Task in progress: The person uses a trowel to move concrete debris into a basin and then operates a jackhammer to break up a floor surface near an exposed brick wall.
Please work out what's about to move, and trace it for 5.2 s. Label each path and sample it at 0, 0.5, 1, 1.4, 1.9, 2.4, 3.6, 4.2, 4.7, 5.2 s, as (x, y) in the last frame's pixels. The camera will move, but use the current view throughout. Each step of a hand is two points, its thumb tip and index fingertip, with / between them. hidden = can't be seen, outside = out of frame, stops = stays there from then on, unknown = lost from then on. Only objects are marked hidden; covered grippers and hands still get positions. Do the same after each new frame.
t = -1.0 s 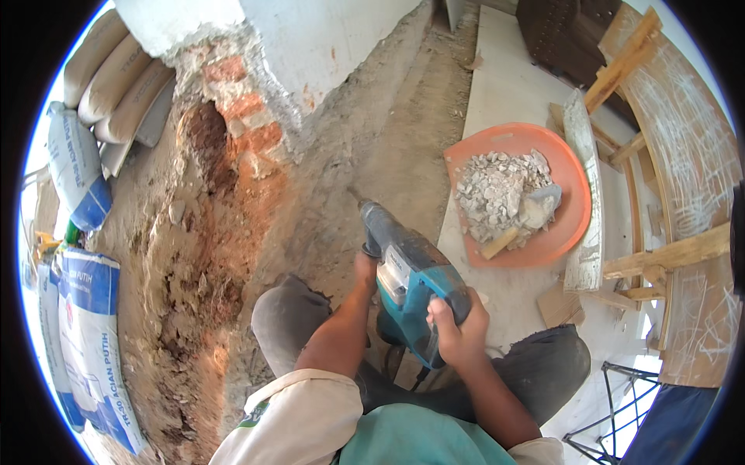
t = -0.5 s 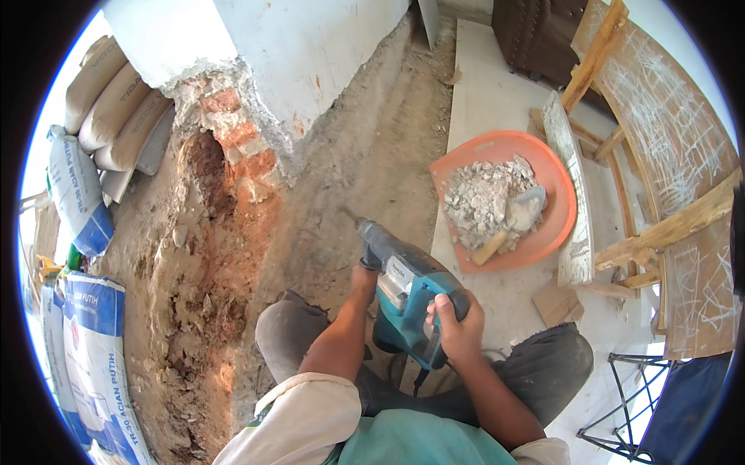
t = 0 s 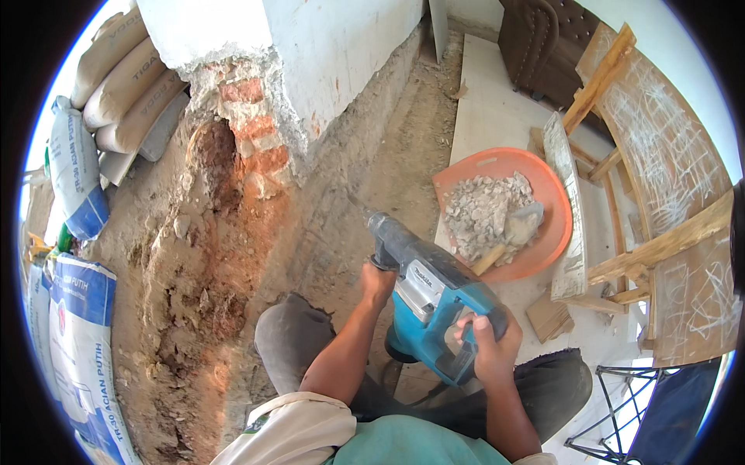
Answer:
teal and black electric jackhammer: (431, 298) (406, 295) (417, 286) (438, 296) (439, 289) (450, 288) (469, 278) (479, 284) (478, 295) (473, 303)
left hand: (396, 260)/(388, 264) (377, 256)/(371, 255) (388, 258)/(380, 256) (413, 271)/(399, 272) (410, 269)/(394, 266) (407, 270)/(393, 266) (418, 262)/(409, 265) (431, 266)/(427, 262) (430, 279)/(430, 274) (428, 280)/(431, 276)
right hand: (476, 315)/(474, 315) (433, 333)/(438, 328) (449, 305)/(451, 307) (493, 285)/(480, 289) (511, 264)/(492, 279) (526, 265)/(506, 280) (538, 256)/(521, 268) (544, 266)/(526, 282) (528, 283)/(516, 303) (544, 276)/(533, 289)

